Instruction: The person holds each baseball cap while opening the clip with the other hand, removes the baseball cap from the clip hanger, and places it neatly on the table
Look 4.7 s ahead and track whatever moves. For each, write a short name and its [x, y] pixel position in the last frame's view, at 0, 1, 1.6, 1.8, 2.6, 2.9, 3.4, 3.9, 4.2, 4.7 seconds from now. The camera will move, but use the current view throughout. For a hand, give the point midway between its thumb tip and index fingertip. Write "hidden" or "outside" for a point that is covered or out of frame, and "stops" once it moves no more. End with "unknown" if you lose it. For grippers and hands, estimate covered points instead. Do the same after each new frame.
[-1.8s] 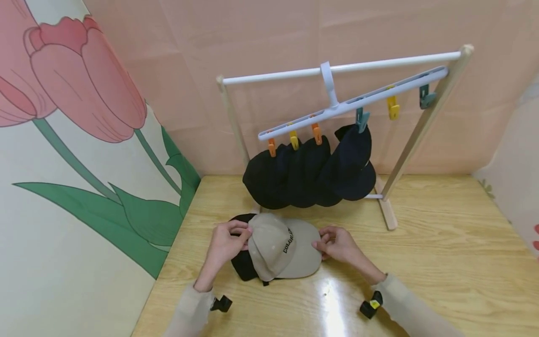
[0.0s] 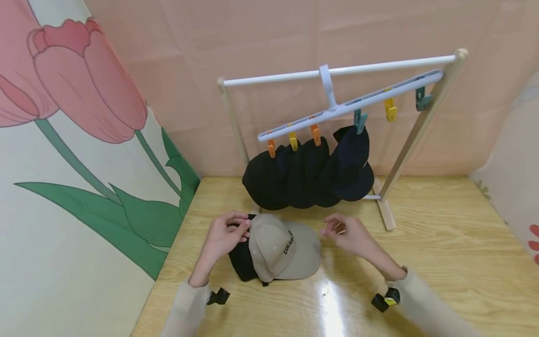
left hand: [260, 220] [279, 202] [296, 187] [305, 180] [325, 163] [332, 159] [342, 151] [351, 144] [355, 140] [360, 135]
right hand: [333, 229] [359, 194] [372, 170] [374, 164] [377, 134] [376, 126] [372, 117] [368, 113] stops

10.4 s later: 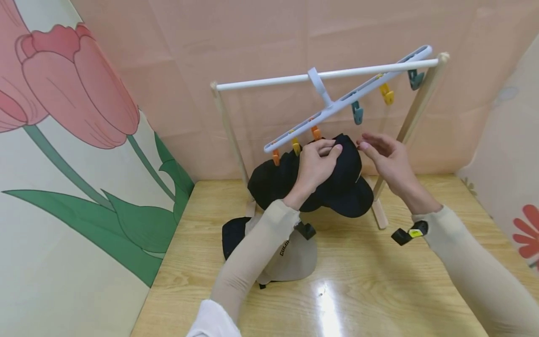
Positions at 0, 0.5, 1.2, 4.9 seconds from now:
navy baseball cap with white logo: [346, 179] [348, 179] [352, 179] [373, 215]
left hand: [350, 144] [352, 145] [356, 145] [358, 186]
right hand: [370, 139] [378, 151] [385, 167] unknown

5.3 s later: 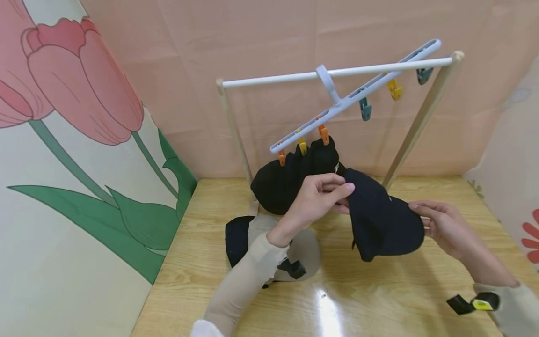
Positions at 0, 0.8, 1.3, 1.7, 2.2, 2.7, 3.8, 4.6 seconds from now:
navy baseball cap with white logo: [380, 220] [369, 223] [362, 228] [354, 232] [347, 234] [342, 235] [329, 237] [322, 239]
left hand: [364, 190] [353, 187] [348, 193] [341, 199] [333, 205] [326, 208] [313, 217] [302, 221]

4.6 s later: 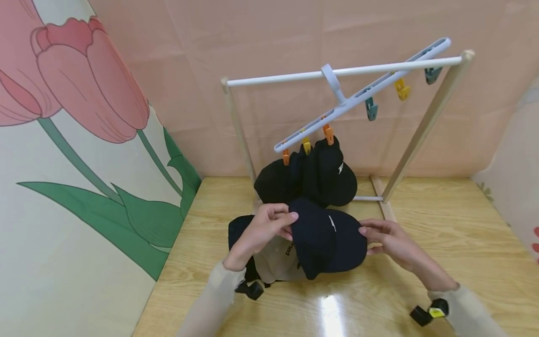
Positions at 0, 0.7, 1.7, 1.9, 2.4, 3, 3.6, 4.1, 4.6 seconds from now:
navy baseball cap with white logo: [325, 240] [318, 239] [309, 240] [308, 240] [304, 240] [303, 241] [300, 243] stops
left hand: [305, 222] [297, 223] [289, 223] [288, 224] [284, 225] [281, 227] [279, 229] stops
right hand: [368, 229] [363, 231] [355, 232] [354, 233] [351, 233] [347, 234] [345, 235] [342, 238] [341, 240]

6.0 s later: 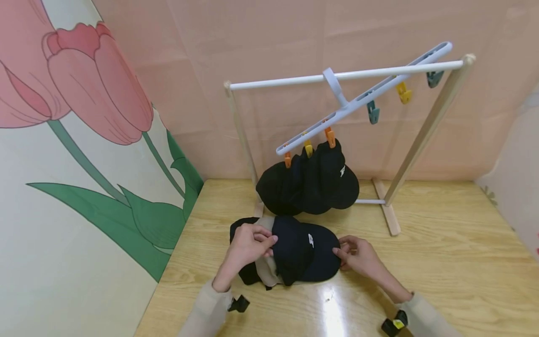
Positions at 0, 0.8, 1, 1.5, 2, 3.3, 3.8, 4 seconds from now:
left hand: [285, 239] [287, 240] [287, 240] [286, 240] [284, 235] [298, 211] [300, 203] [300, 200]
right hand: [345, 248] [346, 252] [347, 252] [347, 252] [350, 243] [358, 217] [360, 203] [359, 195]

